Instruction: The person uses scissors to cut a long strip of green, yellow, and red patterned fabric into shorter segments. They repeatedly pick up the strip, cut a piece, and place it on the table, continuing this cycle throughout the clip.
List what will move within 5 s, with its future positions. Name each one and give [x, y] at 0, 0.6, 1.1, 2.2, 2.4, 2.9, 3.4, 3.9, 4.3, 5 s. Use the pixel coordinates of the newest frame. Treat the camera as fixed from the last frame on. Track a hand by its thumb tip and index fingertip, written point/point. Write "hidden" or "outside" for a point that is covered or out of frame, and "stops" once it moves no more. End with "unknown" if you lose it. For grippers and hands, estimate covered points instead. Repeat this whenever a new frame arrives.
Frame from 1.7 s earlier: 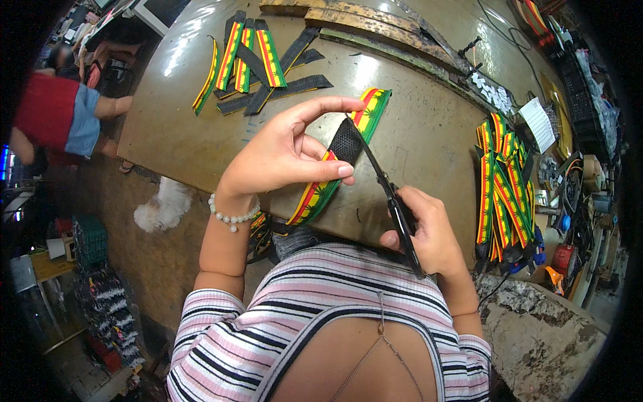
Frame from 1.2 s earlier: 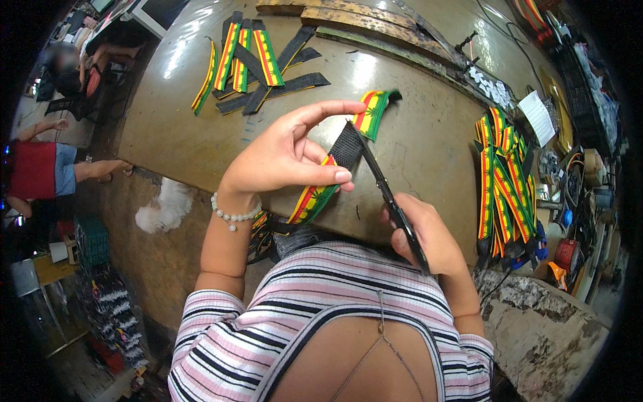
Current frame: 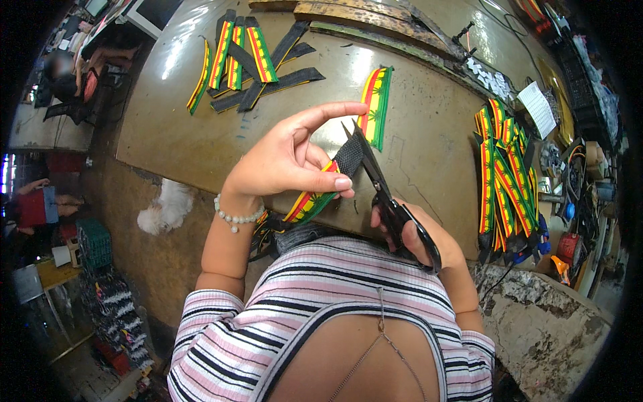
black scissors: [385, 193] [388, 192] [387, 197] [366, 145] [430, 119] [352, 192] [353, 186] [366, 195] [363, 194] [369, 194]
long green, yellow and red fabric strip: [315, 193] [316, 196] [320, 201] [291, 172] [352, 138] [288, 155] [294, 184] [289, 192] [301, 194] [293, 191]
short patterned fabric segment: [376, 107] [378, 113] [382, 120] [247, 48] stops
short patterned fabric segment: hidden hidden hidden hidden hidden hidden [314, 98] [316, 102] [334, 104] [321, 90]
left hand: [341, 182]/[351, 112] [340, 186]/[350, 118] [346, 188]/[353, 121] [326, 120]/[307, 71] [346, 166]/[343, 138] [297, 158]/[310, 99] [312, 165]/[316, 105] [308, 179]/[321, 114] [317, 181]/[331, 115] [312, 173]/[322, 109]
right hand: [384, 231]/[380, 224] [390, 235]/[377, 219] [382, 236]/[387, 230] [319, 196]/[337, 171] [373, 135]/[390, 129] [349, 239]/[347, 206] [338, 233]/[365, 187] [354, 229]/[374, 202] [353, 227]/[367, 213] [361, 227]/[370, 229]

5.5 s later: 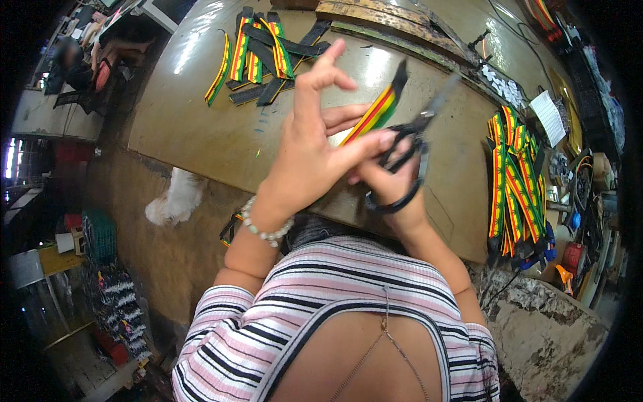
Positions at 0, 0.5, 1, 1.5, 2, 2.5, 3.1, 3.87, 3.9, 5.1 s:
black scissors: [414, 131] [390, 182] [380, 192] [383, 195] [453, 136] [396, 183] [390, 179] [397, 190] [397, 190] [501, 137]
long green, yellow and red fabric strip: [370, 119] [320, 132] [326, 180] [321, 185] [415, 131] [344, 167] [345, 173] [319, 178] [319, 179] [402, 140]
short patterned fabric segment: hidden hidden [366, 99] [365, 90] [316, 52] stops
short patterned fabric segment: hidden hidden hidden hidden hidden hidden [391, 72] [391, 101] [390, 101] [293, 46]
left hand: [371, 137]/[352, 88] [334, 146]/[343, 88] [347, 166]/[355, 103] [342, 163]/[348, 105] [415, 151]/[421, 107] [364, 139]/[393, 64] [356, 149]/[380, 78] [352, 154]/[386, 95] [353, 153]/[385, 96] [374, 166]/[384, 158]
right hand: [359, 156]/[374, 152] [381, 211]/[371, 196] [373, 256]/[384, 216] [371, 228]/[388, 226] [399, 157]/[412, 144] [383, 234]/[376, 194] [367, 231]/[398, 194] [380, 243]/[402, 210] [380, 242]/[404, 209] [484, 138]/[459, 128]

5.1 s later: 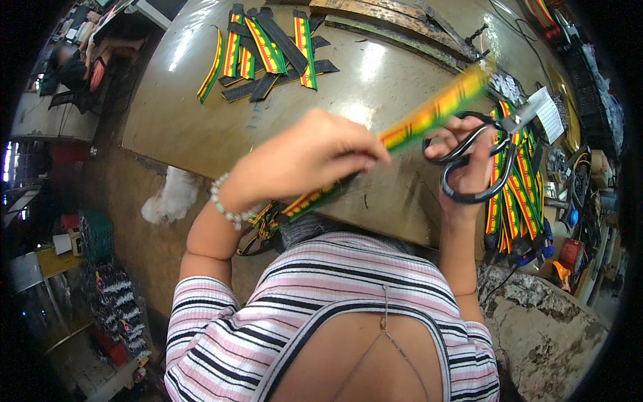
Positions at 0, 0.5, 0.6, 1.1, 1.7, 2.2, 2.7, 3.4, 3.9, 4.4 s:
black scissors: [499, 133] [385, 188] [386, 187] [387, 187] [388, 195] [412, 146] [389, 179] [366, 195] [370, 199] [380, 202]
long green, yellow and red fabric strip: [397, 136] [326, 173] [323, 172] [325, 183] [329, 188] [389, 132] [306, 134] [309, 180] [297, 185] [304, 190]
short patterned fabric segment: hidden [379, 88] [376, 80] [379, 94] [388, 101] [286, 37] stops
short patterned fabric segment: hidden hidden hidden hidden hidden hidden hidden [353, 63] [353, 80] [367, 103]
left hand: [368, 162]/[378, 154] [351, 154]/[375, 91] [347, 149]/[370, 85] [352, 166]/[374, 104] [353, 172]/[376, 108] [387, 143]/[384, 93] [330, 133]/[356, 84] [329, 158]/[350, 83] [325, 183]/[358, 91] [325, 194]/[370, 116]
right hand: [482, 133]/[456, 123] [381, 235]/[380, 206] [383, 238]/[381, 208] [393, 226]/[372, 207] [384, 227]/[390, 228] [352, 184]/[372, 163] [383, 222]/[373, 184] [379, 245]/[360, 228] [378, 241]/[364, 232] [381, 242]/[382, 237]

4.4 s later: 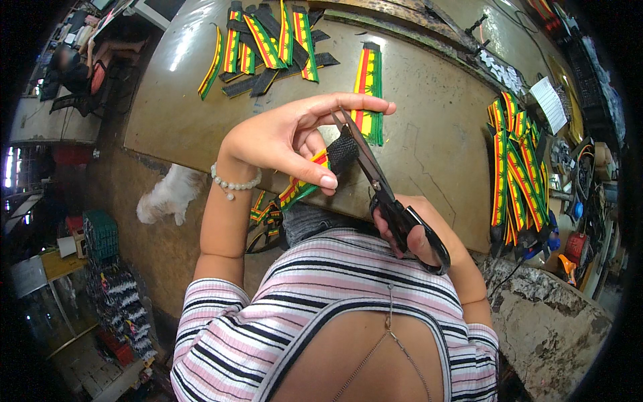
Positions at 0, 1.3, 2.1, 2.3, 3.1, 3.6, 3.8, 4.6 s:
black scissors: [384, 193] [377, 179] [392, 163] [395, 165] [398, 175] [403, 184] [399, 163] [373, 176]
long green, yellow and red fabric strip: [306, 181] [301, 157] [313, 165] [307, 167] [313, 182] [301, 167] [283, 146] [308, 127]
short patterned fabric segment: hidden [352, 35] [357, 48] [348, 49] hidden hidden hidden hidden
short patterned fabric segment: hidden hidden hidden hidden [378, 81] [352, 52] [285, 18] hidden
left hand: [328, 185]/[372, 106] [328, 120]/[335, 62] [334, 136]/[337, 73] [331, 142]/[337, 75] [340, 168]/[355, 101] [323, 140]/[328, 74] [326, 95]/[307, 33] [318, 132]/[338, 72]
right hand: [386, 233]/[386, 229] [366, 211]/[364, 181] [378, 200]/[410, 176] [379, 201]/[412, 183] [379, 224]/[414, 189] [383, 219]/[405, 197] [368, 198]/[384, 177] [357, 216]/[361, 186]

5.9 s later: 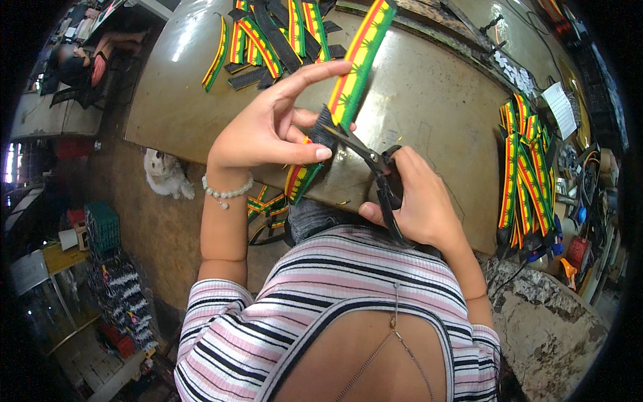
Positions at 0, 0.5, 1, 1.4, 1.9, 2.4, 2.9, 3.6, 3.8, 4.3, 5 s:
black scissors: [378, 166] [388, 176] [387, 186] [382, 185] [382, 191] [469, 123] [374, 190] [374, 164] [381, 160] [378, 171] [346, 57]
long green, yellow and red fabric strip: [304, 173] [311, 177] [316, 179] [312, 180] [297, 166] [386, 114] [300, 170] [289, 174] [290, 177] [287, 160] [259, 113]
short patterned fabric segment: [360, 62] [371, 81] [382, 83] [384, 78] [345, 51] [299, 37] hidden hidden hidden hidden hidden
short patterned fabric segment: hidden hidden hidden hidden hidden hidden [314, 55] [320, 62] [328, 73] [301, 46] hidden
left hand: [326, 153]/[338, 69] [338, 162]/[355, 83] [341, 167]/[361, 84] [332, 167]/[356, 83] [311, 133]/[322, 55] [364, 154]/[364, 119] [310, 157]/[329, 74] [319, 154]/[335, 80] [322, 160]/[341, 86] [310, 123]/[308, 57] [243, 155]/[241, 151]
right hand: [363, 210]/[391, 169] [379, 214]/[392, 204] [383, 213]/[388, 219] [371, 206]/[387, 219] [375, 229]/[381, 213] [386, 142]/[407, 125] [361, 223]/[366, 198] [366, 195]/[400, 175] [373, 188]/[410, 168] [372, 197]/[406, 184] [280, 83]/[302, 69]

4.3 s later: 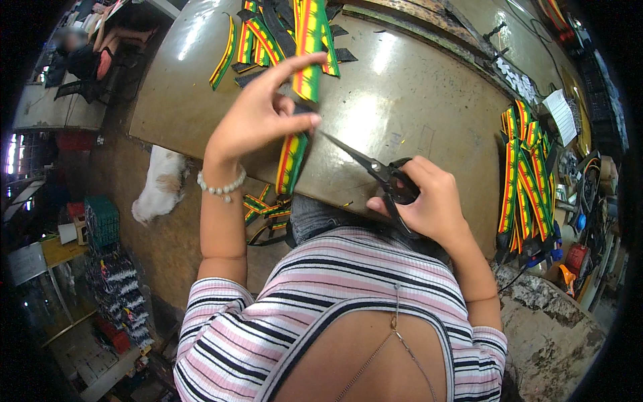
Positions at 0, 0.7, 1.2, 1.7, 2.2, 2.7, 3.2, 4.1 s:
black scissors: [381, 173] [353, 60] [414, 91] [386, 174] [386, 154] [390, 169] [397, 171] [468, 98]
long green, yellow and red fabric strip: [291, 159] [267, 112] [94, 193] [291, 164] [329, 160] [315, 171] [312, 169] [311, 116]
short patterned fabric segment: hidden hidden hidden [341, 47] [352, 60] [368, 71] [375, 73] hidden
left hand: [315, 123]/[316, 59] [249, 153]/[247, 149] [68, 198]/[46, 190] [313, 127]/[340, 45] [342, 131]/[354, 54] [341, 153]/[365, 64] [341, 153]/[370, 72] [320, 122]/[338, 99]
right hand: [374, 198]/[408, 186] [289, 83]/[310, 71] [409, 106]/[365, 107] [373, 225]/[375, 185] [361, 200]/[400, 170] [370, 209]/[391, 178] [386, 200]/[400, 208] [457, 122]/[407, 110]

